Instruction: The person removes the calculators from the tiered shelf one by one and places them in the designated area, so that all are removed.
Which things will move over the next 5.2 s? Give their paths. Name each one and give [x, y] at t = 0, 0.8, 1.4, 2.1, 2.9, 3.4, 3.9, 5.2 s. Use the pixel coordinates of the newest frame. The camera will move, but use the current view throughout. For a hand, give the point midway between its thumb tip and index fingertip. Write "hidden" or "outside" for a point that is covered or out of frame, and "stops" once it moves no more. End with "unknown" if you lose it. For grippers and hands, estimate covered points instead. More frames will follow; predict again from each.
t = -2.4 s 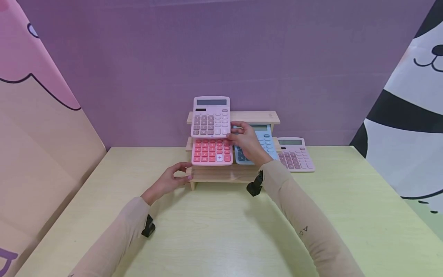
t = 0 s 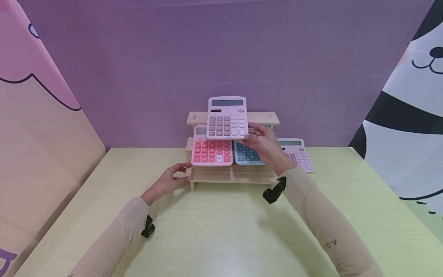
pale pink calculator: [227, 118] [248, 120] [266, 121] [290, 123] [311, 131] [317, 142] [321, 152] [335, 159]
right hand: [252, 130] [273, 132] [290, 134] [314, 134] [334, 143] [339, 154] [342, 163] [357, 171]

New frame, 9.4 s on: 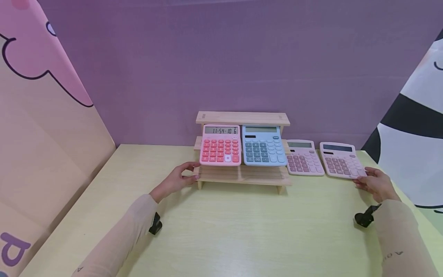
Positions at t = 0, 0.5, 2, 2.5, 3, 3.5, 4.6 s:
right hand: [365, 172] [369, 172] [344, 167] [330, 167] [317, 168] [304, 167] [290, 158]

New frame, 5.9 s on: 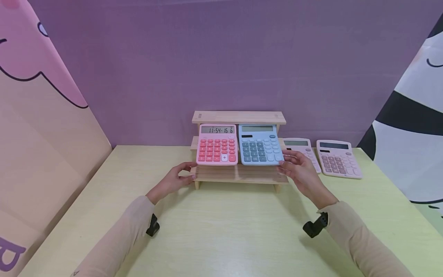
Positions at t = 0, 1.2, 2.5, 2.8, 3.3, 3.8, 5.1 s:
light blue calculator: [260, 145] [265, 148] [288, 148] [295, 149] [306, 151] [315, 155] [311, 175]
right hand: [286, 156] [293, 159] [316, 160] [323, 162] [335, 164] [343, 168] [339, 186]

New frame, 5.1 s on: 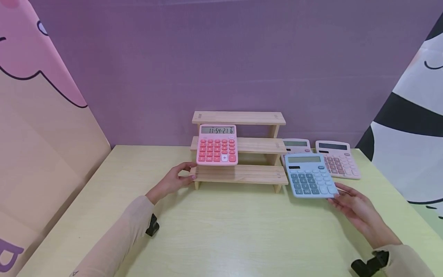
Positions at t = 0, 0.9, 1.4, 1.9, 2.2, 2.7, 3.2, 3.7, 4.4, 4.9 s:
right hand: [338, 186] [336, 190] [335, 191] [333, 192] [333, 193] [332, 195] [333, 195] [334, 196] [334, 196] [336, 192]

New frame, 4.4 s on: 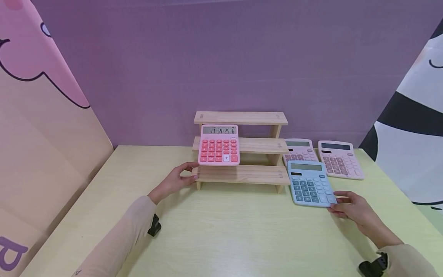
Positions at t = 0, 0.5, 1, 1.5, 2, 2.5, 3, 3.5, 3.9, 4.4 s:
right hand: [337, 197] [340, 193] [334, 188] [317, 184] [300, 182] [282, 182] [265, 177] [253, 171] [246, 164] [244, 158]

